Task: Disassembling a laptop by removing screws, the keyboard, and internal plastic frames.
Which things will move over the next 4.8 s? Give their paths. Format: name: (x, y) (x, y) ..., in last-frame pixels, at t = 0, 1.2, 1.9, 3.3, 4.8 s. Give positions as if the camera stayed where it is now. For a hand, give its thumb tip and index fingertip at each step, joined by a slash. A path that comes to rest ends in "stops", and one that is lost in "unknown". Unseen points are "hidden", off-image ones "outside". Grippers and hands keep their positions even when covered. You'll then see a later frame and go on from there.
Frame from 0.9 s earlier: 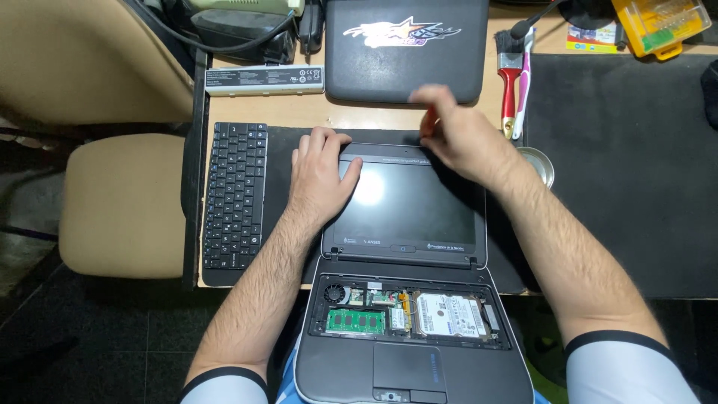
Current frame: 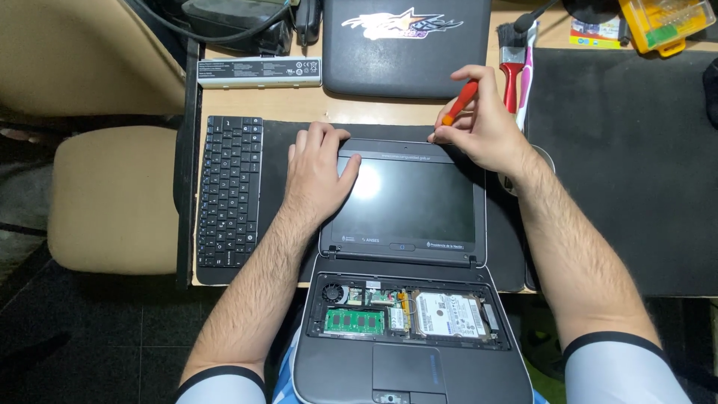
red-handled screwdriver: (458, 105) (441, 114) stops
left hand: (356, 157)/(345, 137) (371, 160)/(356, 140) (384, 155)/(369, 138) (379, 163)/(341, 141) (335, 214)/(324, 203)
right hand: (437, 133)/(452, 84) (454, 129)/(453, 106) (440, 160)/(447, 141) (453, 171)/(483, 147) (458, 226)/(491, 207)

